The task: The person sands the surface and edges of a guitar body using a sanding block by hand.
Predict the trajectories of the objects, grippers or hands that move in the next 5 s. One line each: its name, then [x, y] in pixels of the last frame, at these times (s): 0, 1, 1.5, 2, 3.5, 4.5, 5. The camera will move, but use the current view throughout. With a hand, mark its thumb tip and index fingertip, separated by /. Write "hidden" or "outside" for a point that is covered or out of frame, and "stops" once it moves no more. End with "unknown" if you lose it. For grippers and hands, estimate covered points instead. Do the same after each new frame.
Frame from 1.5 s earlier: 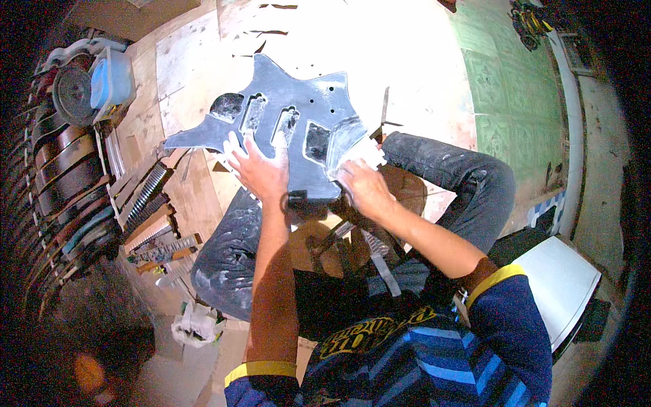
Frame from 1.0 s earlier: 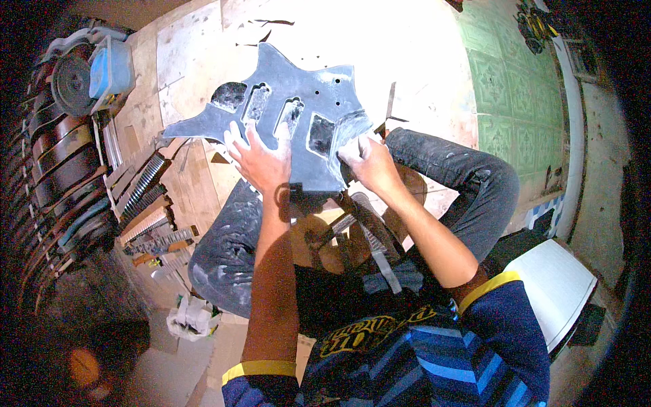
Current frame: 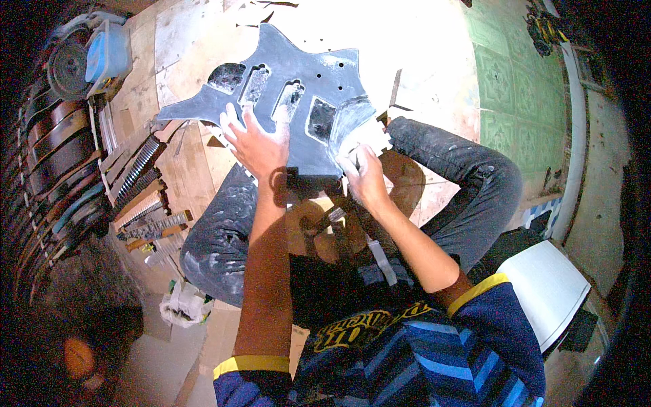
grey electric guitar body: [285, 103] [284, 101] [285, 102] [285, 103] [279, 108] [315, 117] [322, 113]
small sandpaper block: [346, 161] [344, 170] [343, 168] [336, 153] [365, 126] [392, 141] [407, 139]
left hand: [280, 111]/[248, 104] [281, 112]/[245, 105] [282, 110]/[247, 103] [282, 109]/[247, 102] [283, 113]/[247, 105] [347, 189]/[322, 154] [355, 195]/[325, 158]
right hand: [341, 158]/[352, 162] [344, 169]/[341, 159] [344, 169]/[340, 161] [338, 159]/[336, 149] [363, 134]/[355, 126] [397, 145]/[391, 136] [407, 143]/[404, 133]

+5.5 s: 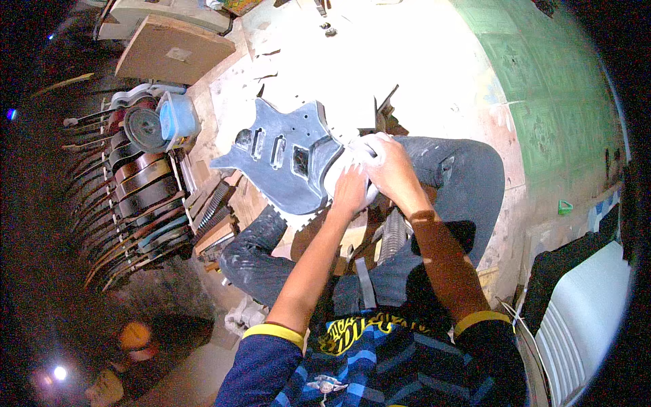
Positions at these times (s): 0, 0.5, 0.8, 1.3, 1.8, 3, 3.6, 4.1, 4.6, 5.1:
grey electric guitar body: [280, 156] [280, 156] [275, 158] [272, 159] [248, 187] [238, 195] [257, 183] stops
small sandpaper block: [363, 151] [360, 148] [346, 152] [330, 153] [324, 204] [336, 210] [328, 192] [327, 200] [328, 197] [334, 200]
left hand: [366, 182]/[353, 162] [343, 216]/[330, 211] [294, 205]/[281, 207] [279, 186]/[282, 189] [235, 198]/[228, 208] [227, 192]/[213, 170] [232, 153]/[239, 153] [231, 158]/[221, 151] [233, 160]/[220, 146] [235, 158]/[235, 147]
right hand: [358, 154]/[356, 143] [360, 153]/[358, 143] [347, 156]/[347, 148] [331, 156]/[331, 153] [327, 202]/[327, 201] [336, 204]/[335, 204] [324, 199]/[330, 194] [322, 201]/[331, 197] [321, 201]/[330, 197] [328, 200]/[335, 197]

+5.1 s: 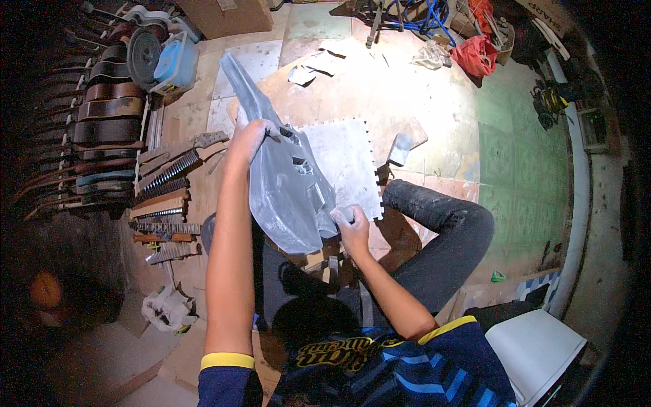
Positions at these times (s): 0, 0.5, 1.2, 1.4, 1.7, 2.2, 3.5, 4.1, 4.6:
small sandpaper block: [341, 214] [343, 214] [337, 211] [336, 207] [339, 207] [340, 205] [358, 217] [341, 218] [345, 216]
left hand: [273, 131]/[270, 119] [272, 126]/[274, 125] [273, 125]/[280, 132] [271, 122]/[278, 128] [272, 125]/[279, 131] [275, 118]/[283, 124] [276, 119]/[280, 123] [270, 122]/[274, 125] [268, 125]/[273, 127]
right hand: [336, 212]/[341, 211] [336, 209]/[339, 210] [331, 212]/[339, 209] [330, 208]/[340, 204] [333, 210]/[341, 209] [334, 205]/[343, 204] [349, 213]/[356, 213] [335, 217]/[343, 215] [335, 215]/[346, 206]

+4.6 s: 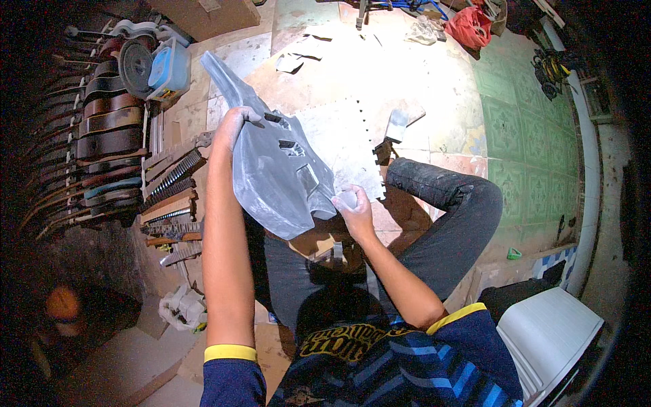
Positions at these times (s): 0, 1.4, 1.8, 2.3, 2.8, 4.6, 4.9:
grey electric guitar body: [275, 159] [287, 146] stops
small sandpaper block: [345, 199] [348, 185] [349, 189] [355, 199] [348, 197] stops
left hand: [253, 115]/[259, 117] [273, 103]/[249, 94] [271, 103]/[249, 94] [268, 104]/[260, 99] [264, 103]/[270, 106] stops
right hand: [335, 199]/[345, 189] [338, 192]/[346, 184] [343, 194]/[350, 188] [349, 195]/[345, 191] [338, 196]/[339, 196] stops

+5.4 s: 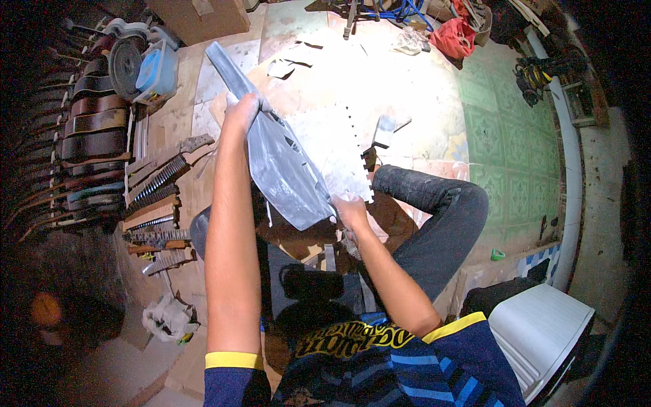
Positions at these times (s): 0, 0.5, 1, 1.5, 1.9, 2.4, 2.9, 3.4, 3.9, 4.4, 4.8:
grey electric guitar body: [277, 152] [277, 154] [272, 156] [270, 157] [269, 156] [270, 154] [267, 154] [266, 155] [266, 155] [261, 162] [264, 163]
small sandpaper block: [339, 200] [343, 214] [344, 202] [346, 204] [345, 205] [345, 205] [344, 205] [343, 205] [330, 200] [318, 196] [318, 194]
left hand: [259, 103]/[264, 107] [258, 108]/[261, 112] [253, 112]/[259, 115] [252, 113]/[257, 115] [249, 113]/[255, 120] [252, 112]/[255, 116] [247, 115]/[241, 108] [247, 116]/[243, 111] [247, 114]/[249, 114] [243, 122]/[248, 126] [241, 119]/[247, 123]
right hand: [330, 197]/[332, 199] [341, 203]/[340, 196] [336, 202]/[337, 197] [337, 203]/[340, 195] [336, 204]/[338, 199] [337, 203]/[339, 201] [336, 205]/[337, 201] [336, 205]/[339, 202] [324, 200]/[326, 196] [313, 199]/[316, 196] [313, 195]/[317, 192]

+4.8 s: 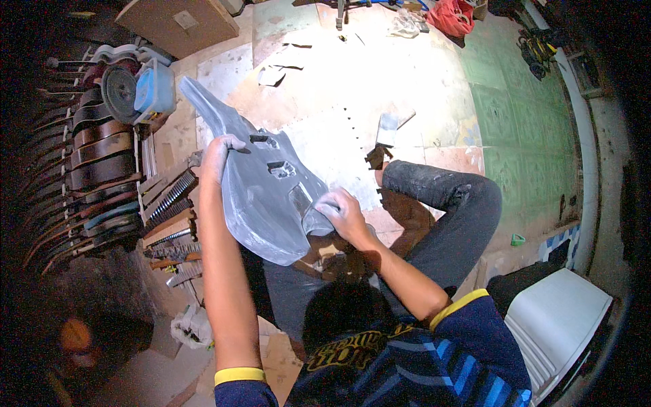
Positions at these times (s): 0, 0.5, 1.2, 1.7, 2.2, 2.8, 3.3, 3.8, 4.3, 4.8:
small sandpaper block: [324, 205] [332, 207] [335, 211] [332, 204] [323, 196] [325, 215] [331, 218] [330, 216] [329, 213] [320, 210]
right hand: [320, 206]/[323, 202] [326, 206]/[331, 202] [323, 209]/[328, 206] [321, 202]/[325, 198] [320, 201]/[325, 195] [327, 221]/[325, 212] [330, 220]/[325, 212] [332, 219]/[326, 212] [331, 217]/[325, 210] [324, 218]/[316, 210]

